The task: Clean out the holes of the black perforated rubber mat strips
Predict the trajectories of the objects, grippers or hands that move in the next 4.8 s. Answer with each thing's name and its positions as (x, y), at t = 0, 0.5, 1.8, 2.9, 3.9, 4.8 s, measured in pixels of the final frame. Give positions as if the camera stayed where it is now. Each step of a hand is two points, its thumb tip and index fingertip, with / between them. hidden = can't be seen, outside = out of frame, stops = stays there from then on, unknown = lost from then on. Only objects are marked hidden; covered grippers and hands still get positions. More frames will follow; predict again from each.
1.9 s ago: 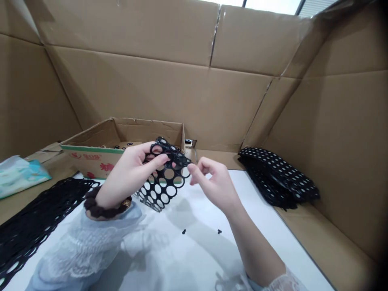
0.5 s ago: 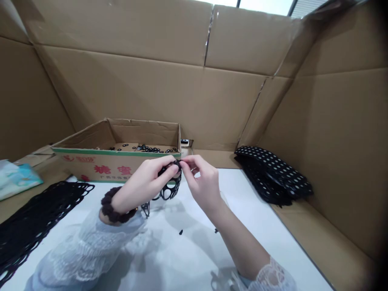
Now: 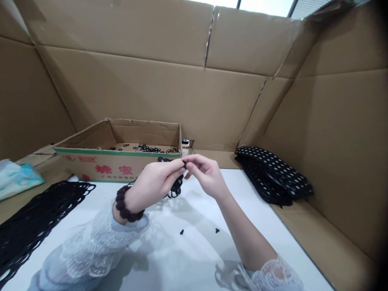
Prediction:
black perforated rubber mat strip: (173, 179) (178, 178) (163, 173) (166, 179) (147, 162) (150, 165)
left hand: (182, 170)/(183, 176) (184, 179)/(174, 178) (170, 158)/(170, 162) (174, 161)/(180, 158) (159, 146)/(158, 148) (159, 161)/(161, 150)
right hand: (189, 163)/(183, 161) (235, 132)/(227, 134) (171, 161)/(170, 160) (172, 158)/(169, 154) (186, 137)/(183, 131) (167, 149)/(167, 155)

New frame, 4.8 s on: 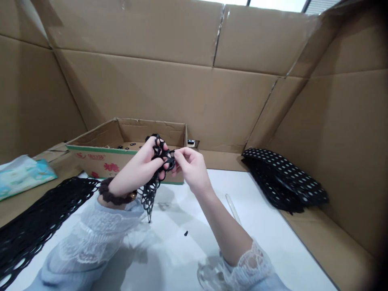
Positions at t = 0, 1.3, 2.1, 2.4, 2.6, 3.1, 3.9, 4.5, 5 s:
black perforated rubber mat strip: (158, 166) (155, 162) (158, 164) (163, 175) (164, 176) (161, 176) (157, 177) (157, 174) (154, 177)
left hand: (167, 161)/(169, 150) (164, 157)/(165, 143) (166, 153)/(168, 144) (169, 160)/(172, 158) (169, 160)/(170, 161) (170, 158)/(171, 162) (167, 161)/(170, 163) (168, 158)/(175, 155) (167, 156)/(169, 159)
right hand: (174, 150)/(174, 156) (175, 152)/(172, 157) (180, 139)/(173, 142) (171, 152)/(176, 142) (173, 149)/(172, 146) (177, 145)/(174, 154) (182, 143)/(179, 146) (175, 148)/(168, 151) (165, 159)/(165, 153)

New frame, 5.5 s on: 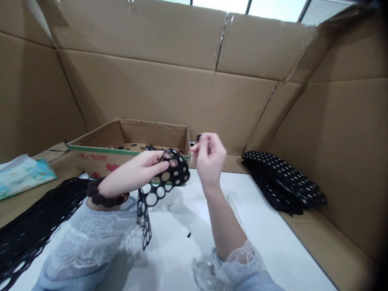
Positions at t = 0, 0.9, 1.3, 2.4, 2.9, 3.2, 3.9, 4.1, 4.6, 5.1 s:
black perforated rubber mat strip: (159, 179) (164, 180) (158, 174) (155, 174) (158, 171) (157, 172) (153, 168) (156, 166) (154, 170) (156, 171)
left hand: (174, 162)/(179, 164) (173, 153)/(171, 153) (171, 156)/(173, 157) (169, 155)/(170, 157) (168, 152)/(167, 149) (172, 154)/(171, 153) (170, 161)/(173, 157) (171, 157)/(171, 157) (168, 148)/(165, 154) (172, 154)/(169, 153)
right hand: (203, 137)/(195, 138) (170, 157)/(167, 148) (180, 149)/(175, 151) (217, 135)/(208, 133) (192, 142)/(189, 135) (175, 150)/(171, 145) (208, 137)/(203, 132) (180, 149)/(176, 145) (171, 154)/(168, 151) (178, 151)/(172, 159)

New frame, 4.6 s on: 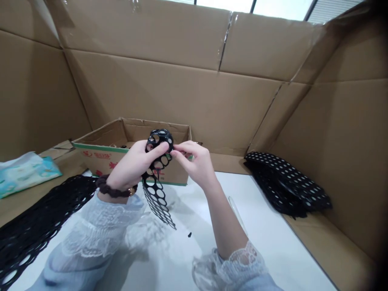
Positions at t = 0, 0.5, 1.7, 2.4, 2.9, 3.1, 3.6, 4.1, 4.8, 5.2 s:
black perforated rubber mat strip: (156, 168) (159, 169) (163, 171) (159, 169) (163, 171) (169, 172) (170, 172) (165, 176) (161, 167) (168, 186)
left hand: (171, 147)/(168, 152) (174, 152)/(172, 152) (178, 156)/(178, 154) (170, 143)/(171, 151) (175, 149)/(176, 156) (180, 154)/(181, 162) (174, 148)/(179, 159) (177, 153)/(181, 153) (167, 148)/(169, 155) (176, 158)/(172, 163)
right hand: (173, 152)/(170, 149) (180, 149)/(174, 157) (181, 146)/(176, 146) (189, 143)/(183, 139) (177, 147)/(174, 153) (201, 136)/(193, 142) (184, 148)/(187, 141) (173, 153)/(172, 148) (181, 141)/(176, 142) (183, 142)/(179, 144)

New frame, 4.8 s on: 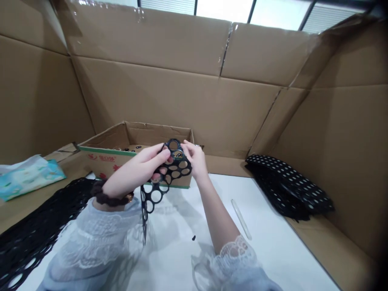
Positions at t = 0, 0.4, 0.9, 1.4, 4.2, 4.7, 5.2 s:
black perforated rubber mat strip: (167, 170) (174, 189) (154, 191) outside hidden hidden hidden
black perforated rubber mat strip with clogged holes: hidden hidden hidden hidden (291, 166) (268, 165) (213, 211)
left hand: (174, 152)/(174, 158) (182, 161)/(177, 166) (137, 197)/(139, 200) outside unknown
right hand: (185, 144)/(180, 145) (189, 145)/(185, 147) (183, 136)/(178, 136) (75, 167)/(81, 166) (323, 171)/(315, 157) (315, 151)/(298, 136) (240, 197)/(230, 191)

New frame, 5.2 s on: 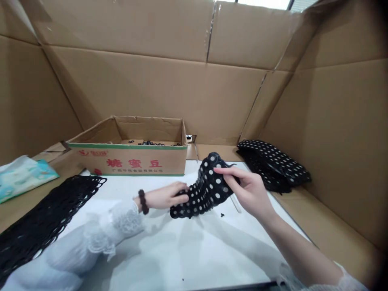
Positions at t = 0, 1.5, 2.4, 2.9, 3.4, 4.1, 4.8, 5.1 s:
black perforated rubber mat strip with clogged holes: (205, 190) (193, 203) (193, 203) (195, 202) stops
translucent white pen-shaped tool: (236, 204) (236, 204) (236, 204) (230, 183) (228, 179) (185, 187) (182, 188) (180, 188)
left hand: (188, 197)/(191, 192) (163, 192)/(167, 191) (158, 192)/(162, 189) (158, 192)/(163, 188) (160, 189)/(164, 187) (162, 191)/(159, 193) stops

